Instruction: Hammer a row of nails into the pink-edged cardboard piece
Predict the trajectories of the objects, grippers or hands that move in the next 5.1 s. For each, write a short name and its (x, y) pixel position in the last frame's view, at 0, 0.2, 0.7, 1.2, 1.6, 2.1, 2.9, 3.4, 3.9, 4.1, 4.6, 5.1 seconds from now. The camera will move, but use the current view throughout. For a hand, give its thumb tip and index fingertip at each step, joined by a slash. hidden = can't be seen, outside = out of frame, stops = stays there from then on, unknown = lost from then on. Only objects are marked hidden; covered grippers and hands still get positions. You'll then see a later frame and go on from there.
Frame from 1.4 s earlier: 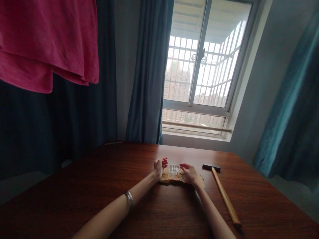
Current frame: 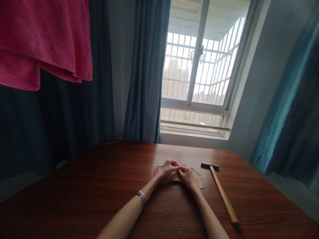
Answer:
wooden-handled hammer: (220, 189) (220, 189) (220, 189) (214, 180) (203, 179) (201, 182) (203, 181) (202, 181) (202, 181) (201, 180) (202, 181) (209, 181)
left hand: (180, 167)/(179, 167) (179, 167)/(179, 166) (178, 167)/(179, 167) (178, 167)/(179, 167) (178, 167)/(178, 167) (178, 167)/(178, 167) (178, 167)/(178, 167) (178, 167)/(178, 166) (178, 167)/(178, 167) (178, 167)/(178, 167) (178, 169)/(178, 167) (166, 164)/(166, 162)
right hand: (179, 169)/(177, 169) (179, 169)/(176, 168) (215, 181)/(219, 177) (208, 173)/(209, 177) (199, 172)/(193, 171) (197, 173)/(193, 174) (197, 173)/(194, 173) (198, 173)/(195, 175) (197, 173)/(194, 174) (196, 173)/(193, 174) (198, 173)/(195, 173) (204, 177)/(204, 178)

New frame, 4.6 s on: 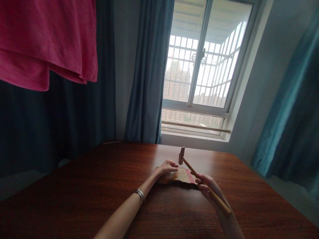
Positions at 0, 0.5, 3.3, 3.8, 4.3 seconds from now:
wooden-handled hammer: (201, 181) (209, 182) (215, 190) stops
pink-edged cardboard piece: (179, 177) (179, 177) (176, 180) (176, 180) (177, 184)
left hand: (178, 170)/(178, 168) (166, 165)/(166, 162) (168, 180)/(171, 173) stops
right hand: (198, 173)/(194, 174) (204, 178)/(204, 179) (183, 174)/(182, 172) unknown

